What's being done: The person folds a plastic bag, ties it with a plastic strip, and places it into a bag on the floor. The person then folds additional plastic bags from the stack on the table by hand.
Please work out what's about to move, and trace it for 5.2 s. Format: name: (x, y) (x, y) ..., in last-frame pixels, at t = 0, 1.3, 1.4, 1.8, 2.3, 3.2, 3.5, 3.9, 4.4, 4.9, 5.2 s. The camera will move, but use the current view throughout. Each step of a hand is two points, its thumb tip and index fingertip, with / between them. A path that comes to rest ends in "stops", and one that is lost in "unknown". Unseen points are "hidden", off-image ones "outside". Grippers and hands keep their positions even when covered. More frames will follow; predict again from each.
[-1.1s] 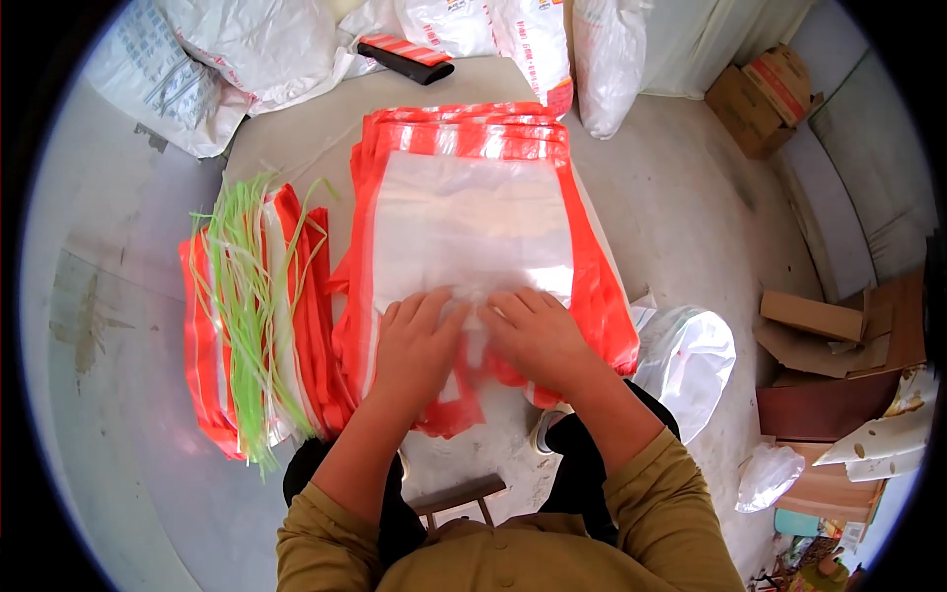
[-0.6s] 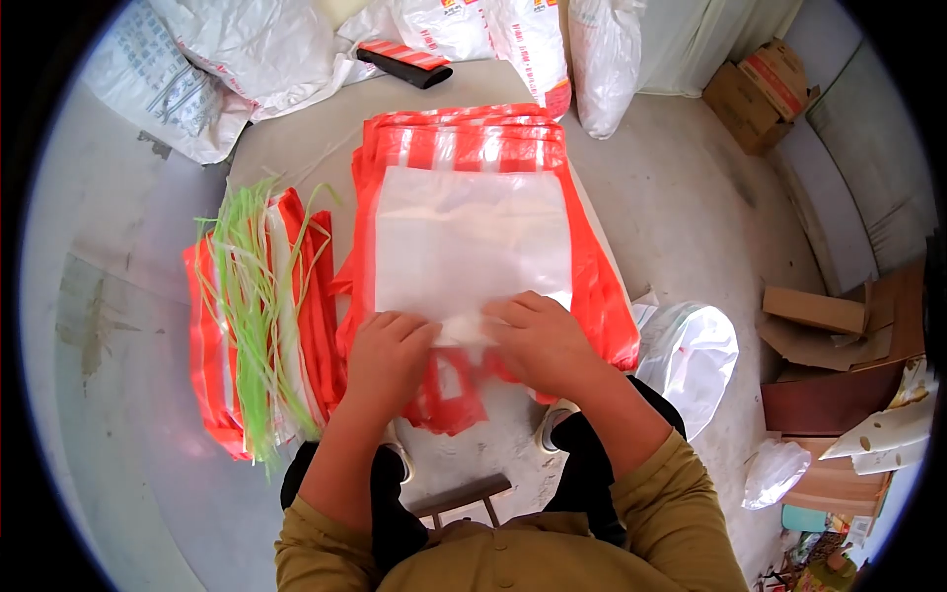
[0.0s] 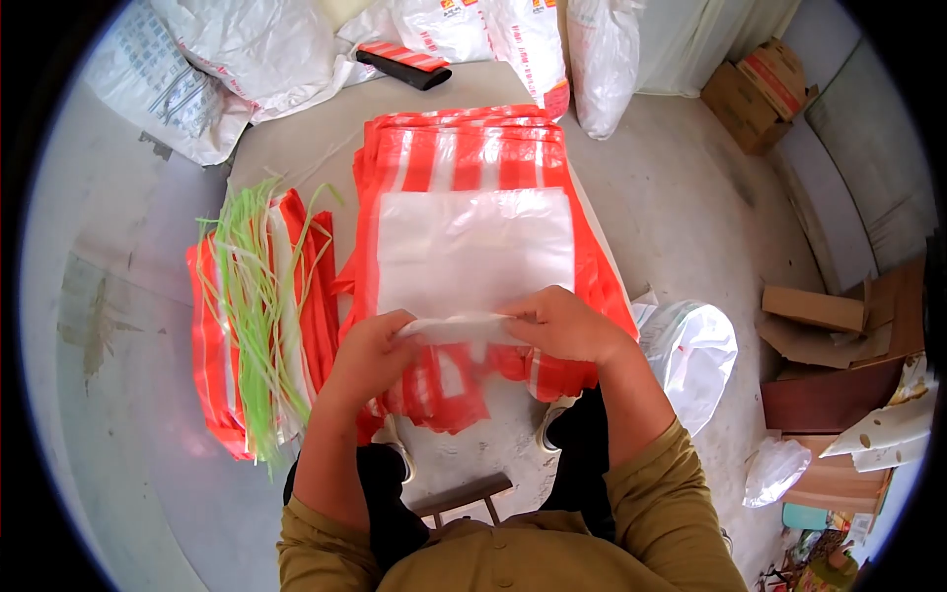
white translucent plastic bag: (473, 266) (475, 261) (474, 261) (471, 266) (466, 276) (469, 276) (469, 275) (468, 274) (469, 318) (468, 307) (471, 305)
left hand: (419, 341)/(418, 328) (414, 301)/(406, 309) (411, 300)/(404, 311) (405, 299)/(397, 313) (391, 311)/(386, 322) (386, 310)/(382, 307) (388, 311)/(383, 308) (425, 349)/(429, 303) (405, 371)/(432, 346) (387, 314)/(384, 302) (387, 295)/(378, 299)
right hand: (510, 328)/(498, 323) (544, 297)/(546, 290) (543, 295)/(542, 285) (559, 308)/(558, 301) (549, 301)/(546, 299) (556, 308)/(564, 305) (506, 354)/(489, 332) (514, 355)/(480, 310) (522, 377)/(497, 347) (552, 291)/(537, 285) (554, 282)/(550, 275)

